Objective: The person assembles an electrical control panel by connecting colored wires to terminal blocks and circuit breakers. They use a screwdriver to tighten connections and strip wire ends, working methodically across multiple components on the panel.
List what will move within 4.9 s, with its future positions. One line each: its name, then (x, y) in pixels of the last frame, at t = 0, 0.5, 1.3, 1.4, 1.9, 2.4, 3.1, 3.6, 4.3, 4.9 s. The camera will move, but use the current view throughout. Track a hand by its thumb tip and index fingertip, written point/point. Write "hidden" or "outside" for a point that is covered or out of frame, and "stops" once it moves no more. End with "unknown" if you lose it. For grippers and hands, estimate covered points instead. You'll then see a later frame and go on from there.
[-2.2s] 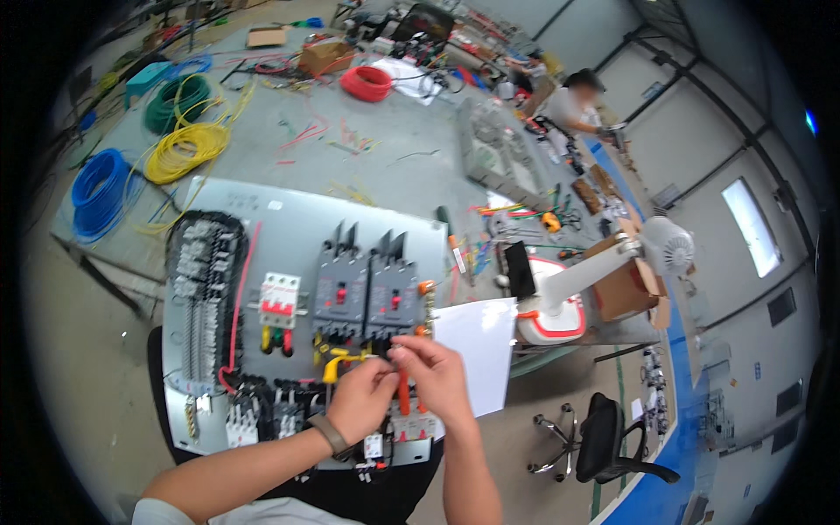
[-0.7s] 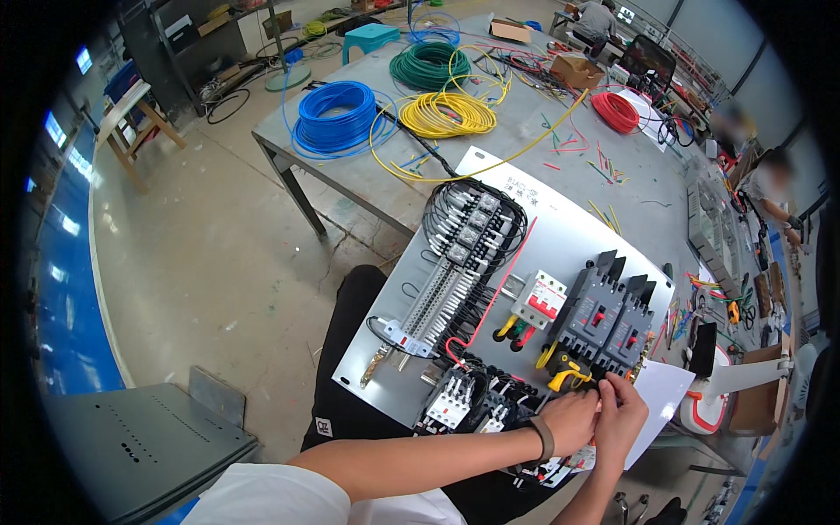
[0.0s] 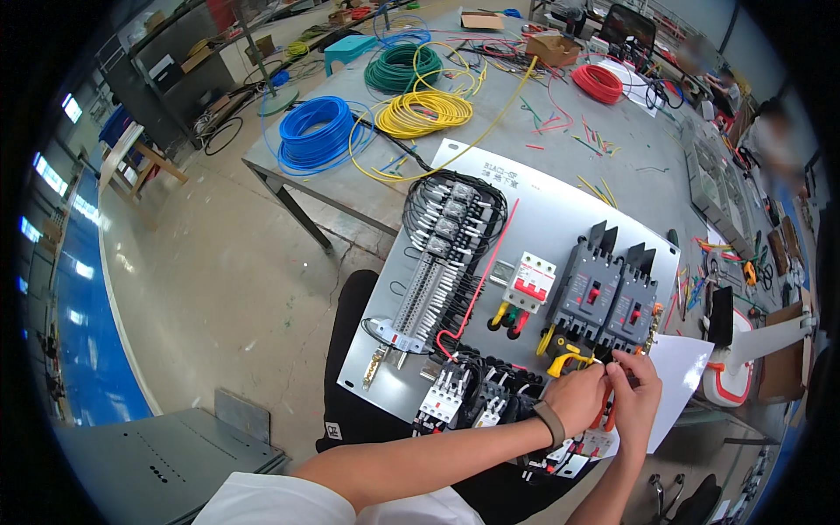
yellow and black T-handle screwdriver: (564, 357) (564, 357) (564, 357) (564, 357) (564, 357) (566, 352) (580, 353) (711, 361) (729, 455) (673, 408)
right hand: (613, 369)/(617, 356) (648, 374)/(647, 370) (665, 375)/(661, 375) (680, 365)/(676, 364) (660, 343)/(657, 335) (564, 358)/(580, 337) (591, 320)/(592, 332) (738, 390)/(741, 340) (731, 485)/(767, 446) (672, 432)/(708, 401)

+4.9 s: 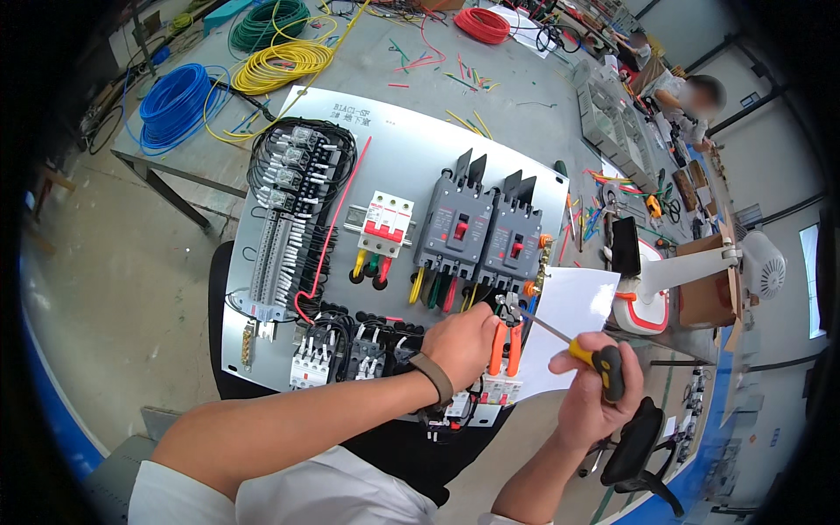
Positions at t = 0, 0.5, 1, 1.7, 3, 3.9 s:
yellow and black T-handle screwdriver: (580, 350) (565, 337) (554, 320) (563, 333) (551, 310) (568, 292)
left hand: (495, 318)/(483, 327) (495, 317)/(483, 328) (494, 316)/(481, 326) (494, 315)/(481, 325) (495, 336)/(486, 332) (503, 340)/(491, 332)
right hand: (585, 377)/(624, 339) (568, 358)/(599, 324) (565, 347)/(566, 302) (534, 318)/(540, 304) (511, 297)/(518, 287) (516, 281)/(521, 272)

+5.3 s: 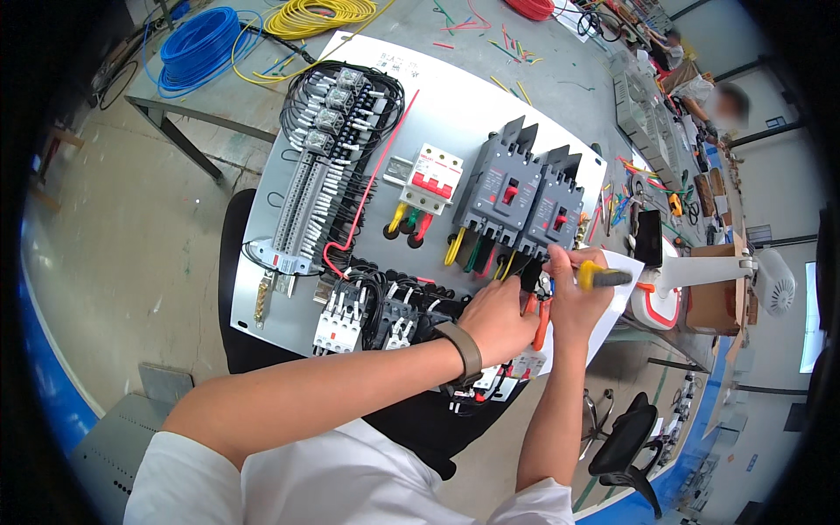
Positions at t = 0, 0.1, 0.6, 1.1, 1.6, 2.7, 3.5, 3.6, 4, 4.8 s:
yellow and black T-handle screwdriver: (589, 274) (587, 270) (601, 271) (599, 277) (596, 281) (581, 260) (559, 282) (560, 291) (573, 294) (587, 292)
black-sleeved wire with metal lug: (530, 274) (530, 272) (536, 276) (528, 269) (532, 267) (516, 263) (525, 265) (525, 263) (519, 272) (516, 266)
left hand: (531, 311)/(519, 301) (530, 310)/(519, 299) (535, 309)/(522, 299) (551, 326)/(532, 275) (560, 329)/(540, 271) (551, 327)/(535, 265) (534, 326)/(531, 286) (539, 330)/(541, 288) (543, 336)/(545, 297) (533, 326)/(536, 295)
right hand: (554, 252)/(560, 253) (551, 258)/(560, 250) (563, 263)/(570, 260) (639, 327)/(657, 272) (613, 307)/(606, 281) (612, 296)/(604, 267) (567, 290)/(583, 277) (569, 296)/(570, 281) (570, 275)/(574, 270) (576, 293)/(597, 287)

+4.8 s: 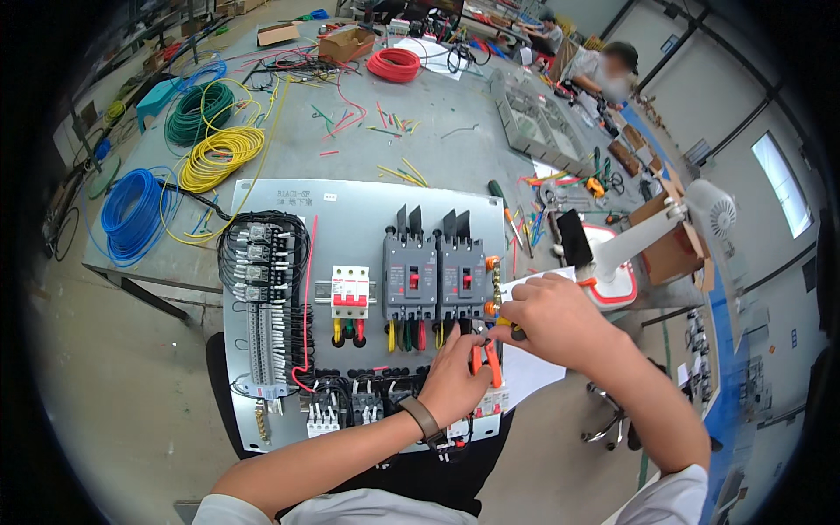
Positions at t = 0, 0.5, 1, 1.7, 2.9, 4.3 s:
yellow and black T-handle screwdriver: (512, 328) (503, 322) (493, 315) (511, 331) (440, 264) (436, 268)
bent red wire: (306, 302) (306, 302) (306, 302) (306, 302) (306, 302) (280, 298)
left hand: (486, 369)/(480, 341) (481, 368)/(479, 340) (491, 365)/(489, 338) (501, 367)/(493, 348) (380, 417)/(382, 395) (295, 384)/(302, 374)
right hand: (502, 334)/(519, 319) (515, 319)/(521, 315) (506, 337)/(519, 315) (515, 315)/(485, 288) (459, 272)/(442, 256) (408, 382)/(394, 364)

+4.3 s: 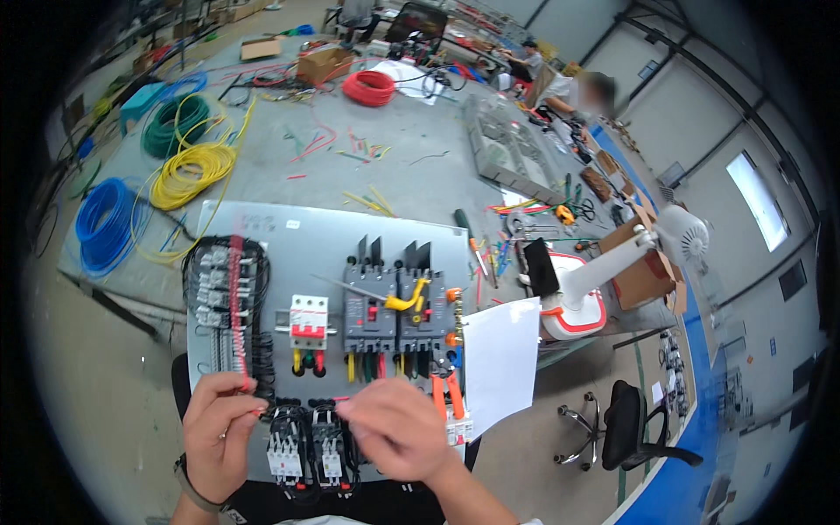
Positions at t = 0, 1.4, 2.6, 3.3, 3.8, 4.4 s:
yellow and black T-handle screwdriver: (395, 302) (395, 302) (425, 293) (505, 371) (493, 356) (484, 358)
bent red wire: (238, 328) (452, 442) hidden (446, 386) hidden hidden
left hand: (251, 414)/(258, 405) (456, 507)/(469, 493) (458, 394)/(452, 401) (446, 401)/(444, 398) (454, 386)/(452, 394) (458, 376)/(458, 381)
right hand: (363, 417)/(347, 401) (443, 409)/(441, 394) (439, 322)/(439, 289) (501, 377)/(512, 369) (480, 360)/(494, 353) (478, 355)/(487, 358)

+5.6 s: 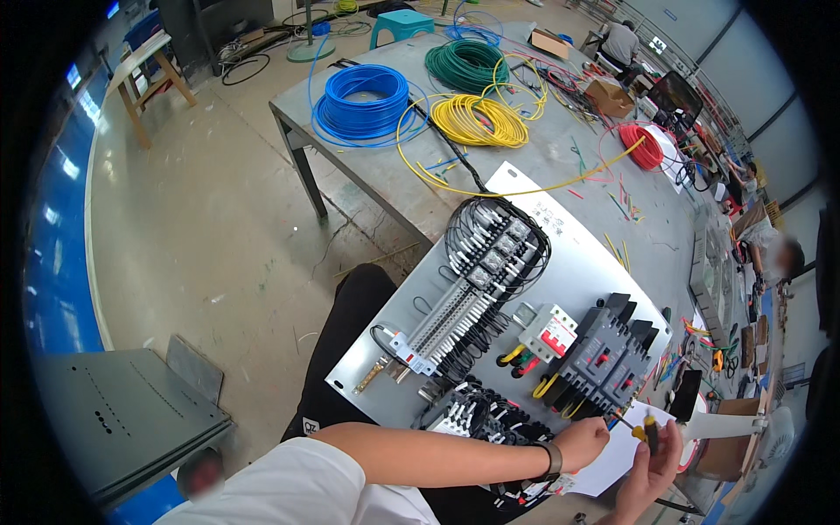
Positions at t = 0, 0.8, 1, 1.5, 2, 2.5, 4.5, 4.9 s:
yellow and black T-handle screwdriver: (640, 432) (640, 432) (635, 431) (636, 435) (632, 440) (638, 431) (615, 436) (639, 431)
right hand: (645, 448)/(670, 425) (628, 423)/(633, 419) (622, 422)/(628, 418) (626, 419)/(627, 419) (618, 423)/(626, 411) stops

